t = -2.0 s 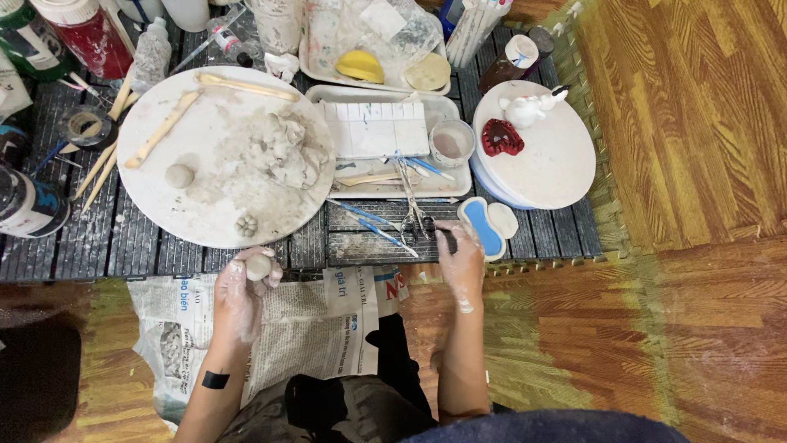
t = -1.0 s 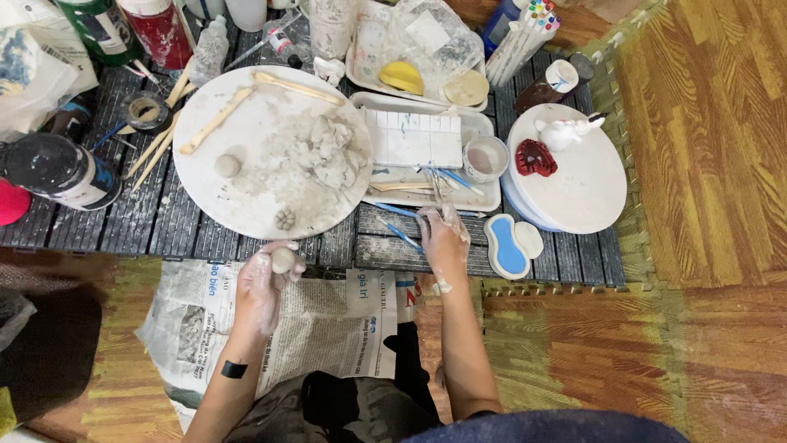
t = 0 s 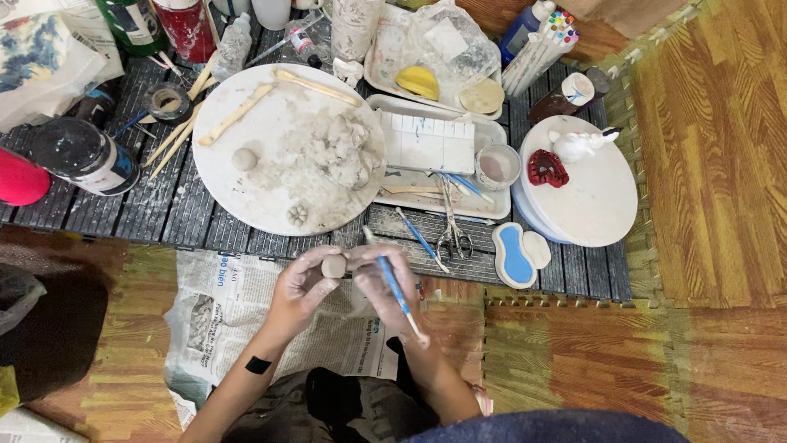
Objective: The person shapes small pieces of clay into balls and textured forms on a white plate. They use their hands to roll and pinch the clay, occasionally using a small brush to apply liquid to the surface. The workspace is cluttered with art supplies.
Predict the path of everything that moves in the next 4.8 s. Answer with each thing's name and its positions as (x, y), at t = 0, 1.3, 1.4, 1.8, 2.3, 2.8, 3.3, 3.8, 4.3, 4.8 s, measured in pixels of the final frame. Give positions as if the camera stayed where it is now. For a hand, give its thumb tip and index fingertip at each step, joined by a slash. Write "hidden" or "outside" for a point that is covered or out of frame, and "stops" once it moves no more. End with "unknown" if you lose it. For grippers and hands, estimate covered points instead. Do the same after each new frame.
smooth gray clay ball: (333, 266) (341, 271) (343, 271) (350, 280) (347, 275) (345, 273) (349, 270) (350, 274) (347, 274) (337, 271)
blue sculpting tool with white tips: (395, 285) (387, 306) (397, 296) (401, 283) (394, 307) (400, 284) (399, 284) (395, 289) (383, 305) (374, 317)
left hand: (336, 283)/(337, 253) (350, 284)/(339, 258) (351, 283)/(341, 261) (357, 288)/(350, 265) (357, 282)/(344, 266) (358, 285)/(343, 257) (357, 290)/(349, 263) (355, 289)/(347, 266) (359, 285)/(344, 263) (348, 281)/(330, 261)
right hand: (362, 277)/(365, 260) (361, 281)/(368, 274) (361, 278)/(371, 273) (362, 276)/(376, 262) (355, 281)/(375, 269) (368, 270)/(374, 258) (358, 279)/(371, 262) (354, 286)/(370, 268) (337, 286)/(364, 269) (333, 291)/(367, 284)

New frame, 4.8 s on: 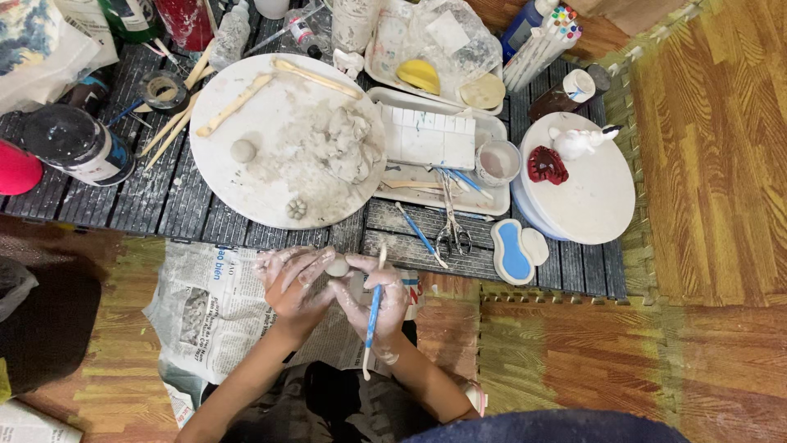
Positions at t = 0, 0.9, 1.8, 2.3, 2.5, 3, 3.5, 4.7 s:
blue sculpting tool with white tips: (374, 313) (408, 290) (418, 269) (423, 272) (413, 307) (405, 315) (409, 320) (401, 319)
left hand: (348, 276)/(330, 256) (328, 269)/(333, 247) (336, 280)/(344, 257) (336, 276)/(346, 255) (333, 276)/(343, 254) (334, 278)/(338, 254) (330, 277)/(322, 251) (314, 276)/(324, 248)
right hand: (333, 286)/(367, 279) (413, 273)/(391, 260) (387, 262)/(383, 266) (391, 266)/(387, 266) (375, 281)/(369, 274) (370, 286)/(369, 285) (374, 293)/(369, 291) (366, 290)/(369, 286)

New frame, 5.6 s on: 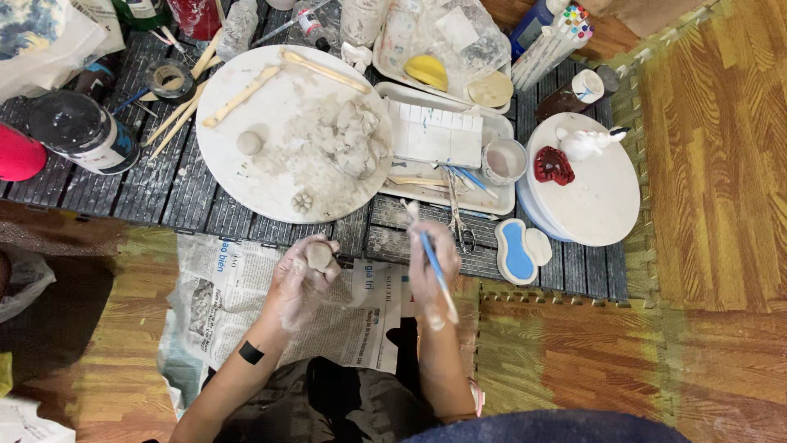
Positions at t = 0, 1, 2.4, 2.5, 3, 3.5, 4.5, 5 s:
smooth gray clay ball: (318, 255) (255, 226) (245, 182) (248, 184) (239, 184) (284, 200) (342, 231) (313, 225)
blue sculpting tool with white tips: (432, 260) hidden hidden (421, 183) stops
small clear spray bottle: (237, 28) (237, 28) (256, 48) (260, 53) (265, 13) (382, 120) (370, 260) (370, 248)
left hand: (298, 260)/(324, 240) (242, 233)/(252, 210) (236, 194)/(241, 170) (243, 194)/(246, 172) (233, 192)/(236, 170) (273, 208)/(283, 186) (338, 243)/(345, 212) (306, 232)/(311, 208)
right hand: (419, 237)/(416, 233) (413, 161)/(422, 150) (262, 35)/(275, 24) (252, 46)/(267, 26) (252, 27)/outside (367, 154)/(414, 59) (357, 269)/(359, 233) (351, 258)/(349, 220)

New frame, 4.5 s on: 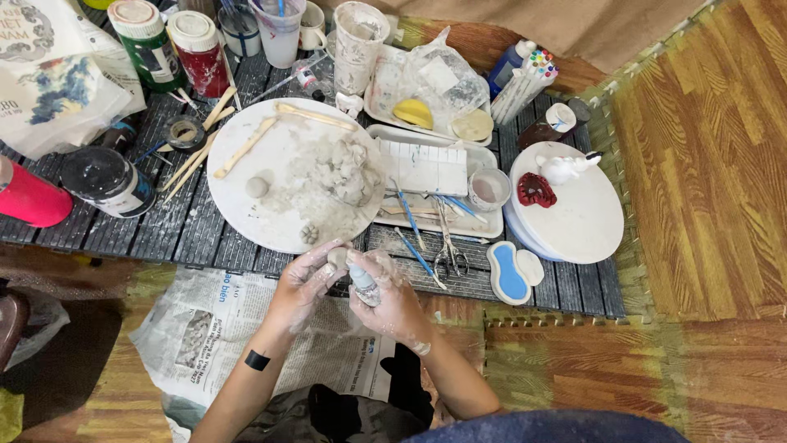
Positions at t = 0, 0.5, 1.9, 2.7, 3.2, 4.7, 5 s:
smooth gray clay ball: (338, 258) (312, 255) (252, 230) (277, 236) (298, 232) stops
small clear spray bottle: (363, 281) (363, 270) (446, 181) (434, 188) (431, 181) stops
left hand: (335, 269)/(341, 242) (306, 262)/(310, 240) (252, 238)/(243, 218) (292, 246)/(267, 217) (311, 239)/(295, 217) (310, 250)/(285, 209) (307, 247)/(296, 218)
right hand: (353, 293)/(353, 257) (348, 284)/(344, 247) (428, 185)/(449, 154) (420, 189)/(445, 160) (427, 200)/(467, 174) (315, 239)/(315, 217) (311, 239)/(309, 215)

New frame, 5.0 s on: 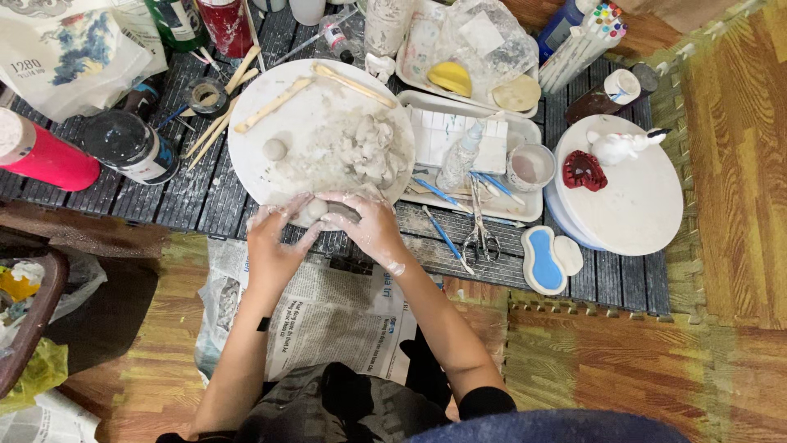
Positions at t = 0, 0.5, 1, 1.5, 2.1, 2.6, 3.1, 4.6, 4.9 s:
smooth gray clay ball: (316, 208) (312, 208) (309, 206) (308, 205) (309, 209) (337, 212) (352, 207) (361, 209) (343, 207)
left hand: (320, 227)/(308, 196) (322, 225)/(304, 194) (321, 210)/(304, 194) (320, 207)/(306, 192) (315, 226)/(301, 196) (336, 233)/(333, 203) (348, 222)/(347, 199) (361, 210)/(356, 197) (367, 225)/(333, 186)
right hand: (325, 218)/(323, 193) (332, 216)/(327, 189) (337, 207)/(328, 191) (338, 206)/(327, 192) (331, 217)/(330, 195) (345, 234)/(347, 211) (351, 229)/(356, 216) (373, 227)/(380, 211) (374, 224)/(378, 206)

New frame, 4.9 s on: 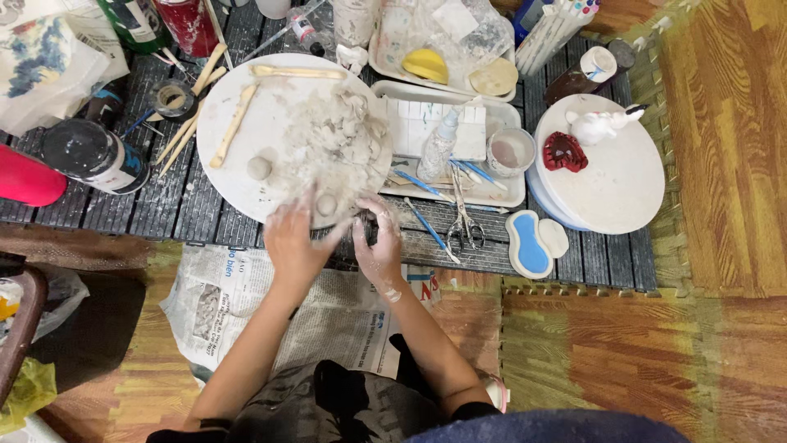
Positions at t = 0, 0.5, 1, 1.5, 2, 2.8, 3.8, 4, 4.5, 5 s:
left hand: (348, 221)/(311, 183) (313, 217)/(271, 193) (309, 203)/(290, 160) (304, 153)/(294, 124) (298, 155)/(273, 128) (282, 152)/(268, 133) (304, 209)/(257, 184) (312, 218)/(256, 185) (289, 227)/(257, 180) (306, 223)/(263, 184)
right hand: (356, 219)/(359, 201) (330, 228)/(316, 203) (339, 222)/(330, 199) (343, 221)/(341, 192) (340, 223)/(336, 188) (332, 227)/(322, 203) (325, 231)/(320, 208) (327, 231)/(321, 207) stops

